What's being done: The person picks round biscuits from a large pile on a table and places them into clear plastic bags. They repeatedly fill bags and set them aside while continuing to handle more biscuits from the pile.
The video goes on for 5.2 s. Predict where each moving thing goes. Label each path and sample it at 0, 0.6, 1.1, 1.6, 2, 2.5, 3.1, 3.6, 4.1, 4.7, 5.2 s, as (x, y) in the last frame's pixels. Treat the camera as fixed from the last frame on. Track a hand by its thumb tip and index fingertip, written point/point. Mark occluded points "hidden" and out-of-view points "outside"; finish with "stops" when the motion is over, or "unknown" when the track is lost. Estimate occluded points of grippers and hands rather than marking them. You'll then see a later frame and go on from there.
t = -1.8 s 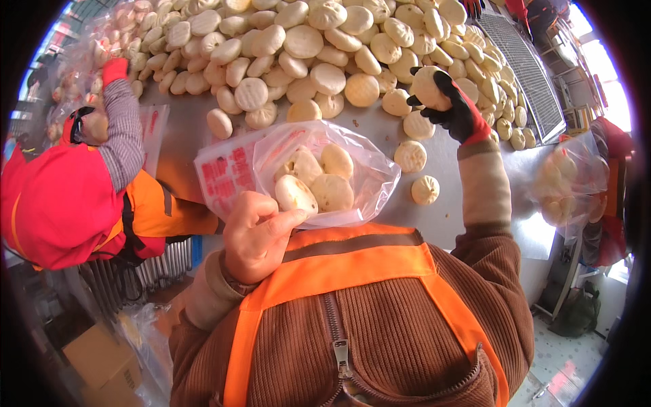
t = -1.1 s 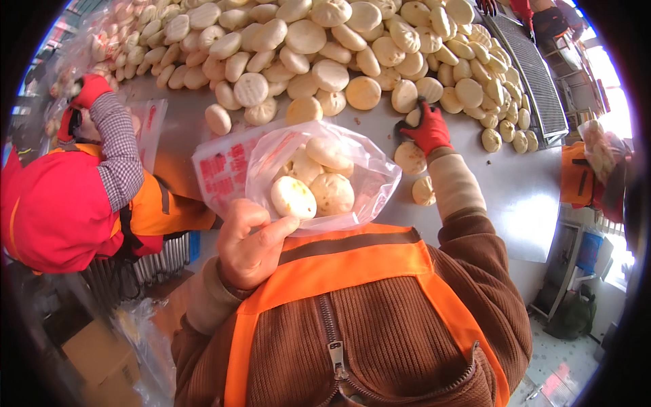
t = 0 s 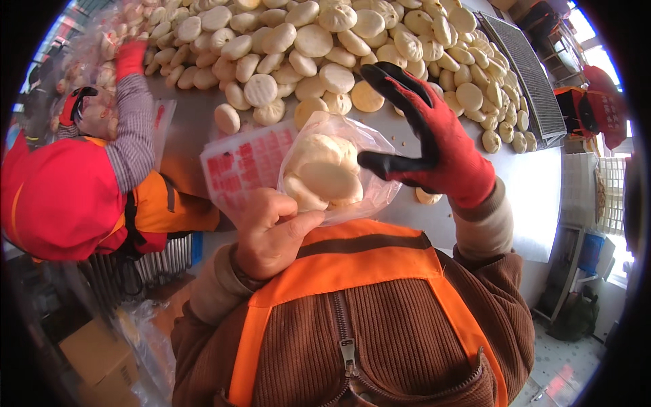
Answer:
clear plastic bag with red print: (336, 169) (363, 163) (365, 162) (426, 170) (552, 191) (565, 163) (558, 146) (555, 153) stops
clear plastic bag with red print: hidden hidden hidden hidden hidden hidden hidden (274, 179) (272, 175) (275, 146) (294, 143)
round ridged biscuit: (329, 180) (341, 146) (348, 142) hidden hidden hidden hidden hidden hidden hidden hidden
left hand: (303, 223)/(317, 214) (299, 190)/(311, 185) (303, 161)/(306, 160) (277, 177)/(263, 153) (277, 183)/(260, 155) (262, 190)/(249, 162) (270, 190)/(258, 162) (296, 179)/(282, 176) (287, 173)/(279, 172) (266, 188)/(258, 190) (299, 172)/(293, 171)
right hand: (382, 174)/(382, 94) (422, 137)/(404, 111) (408, 184)/(414, 112) (443, 146)/(458, 110) (587, 230)/(591, 214) (583, 181)/(585, 181) (563, 176)/(564, 168) (385, 193)/(386, 167) (351, 193)/(344, 169) (321, 149)/(302, 151) (321, 169)/(320, 154)

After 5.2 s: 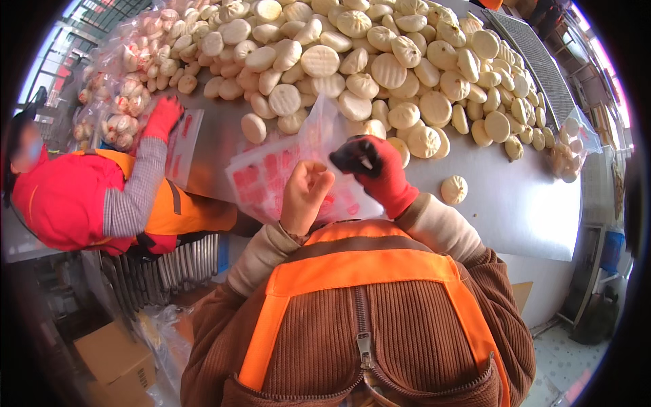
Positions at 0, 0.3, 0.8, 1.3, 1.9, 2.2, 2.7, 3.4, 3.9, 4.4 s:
clear plastic bag with red print: (320, 148) (306, 168) (296, 167) (320, 182) (319, 171) (296, 191) (297, 184) (324, 182) (318, 188) (315, 185)
round pleated bun: (454, 189) (454, 189) (454, 189) (454, 189) (424, 195) (345, 174) (336, 175) (322, 176) hidden hidden
round yellowish biscuit: (397, 152) (397, 152) (397, 152) (397, 152) (397, 152) (397, 152) (397, 152) (418, 150) (346, 183) (340, 180)
round pale biscuit: (373, 131) (373, 131) (373, 131) (373, 131) (373, 131) (373, 131) (373, 131) (373, 131) (375, 132) (432, 136)
left hand: (327, 173)/(321, 174) (283, 166)/(291, 167) (279, 174)/(282, 174) (296, 209)/(291, 202) (299, 179)/(307, 193) (303, 181)/(319, 170) (299, 175)/(343, 171) (267, 167)/(306, 151) (282, 169)/(328, 158) (280, 165)/(325, 156)
right hand: (348, 171)/(346, 156) (350, 170)/(353, 151) (345, 208)/(335, 190) (389, 216)/(363, 191) (445, 204)/(405, 165) (346, 173)/(333, 163) (338, 183)/(332, 172) (411, 159)/(412, 140) (374, 146)/(383, 117) (439, 135)/(420, 109)

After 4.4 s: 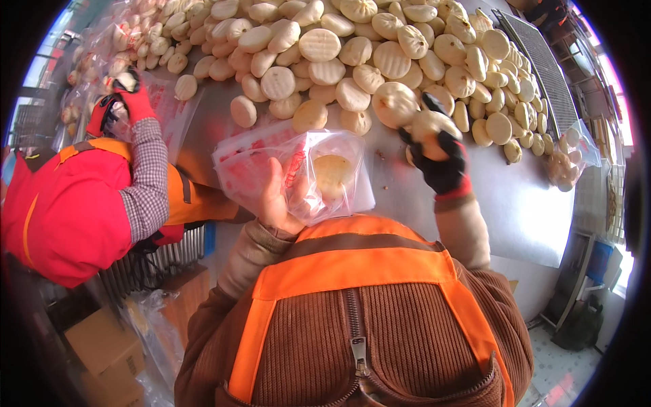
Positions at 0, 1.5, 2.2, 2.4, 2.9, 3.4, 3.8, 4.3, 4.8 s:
clear plastic bag with red print: (305, 175) (309, 171) (324, 161) (318, 163) (299, 158) (295, 157) (303, 155) (312, 156) (304, 153)
round pale biscuit: (433, 134) (337, 170) hidden hidden hidden hidden hidden hidden hidden
round ridged biscuit: (441, 141) (441, 141) (441, 139) (450, 148) (298, 143) (295, 156) (298, 163) (301, 164) hidden
round pale biscuit: hidden hidden (417, 125) (417, 125) (417, 125) (387, 124) (383, 137) (317, 139) (284, 141)
left hand: (269, 155)/(318, 146) (256, 175)/(265, 157) (237, 151)/(279, 135) (236, 151)/(280, 132) (216, 171)/(253, 137) (222, 172)/(253, 142) (229, 173)/(257, 146) (237, 168)/(268, 135) (219, 167)/(253, 135)
right hand: (441, 134)/(423, 103) (369, 150)/(362, 129) (402, 162)/(420, 131) (455, 146)/(452, 111) (384, 126)/(390, 88) (379, 132)/(388, 104) (375, 143)/(381, 115) (388, 114)/(382, 72) (348, 135)/(355, 105)

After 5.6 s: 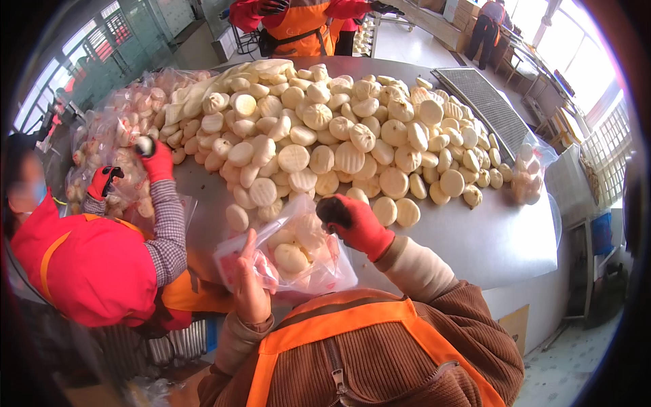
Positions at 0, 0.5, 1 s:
left hand: (237, 260)/(252, 231) (219, 262)/(235, 237) (243, 258)/(260, 236)
right hand: (324, 221)/(318, 205) (323, 235)/(324, 226) (371, 225)/(376, 198)

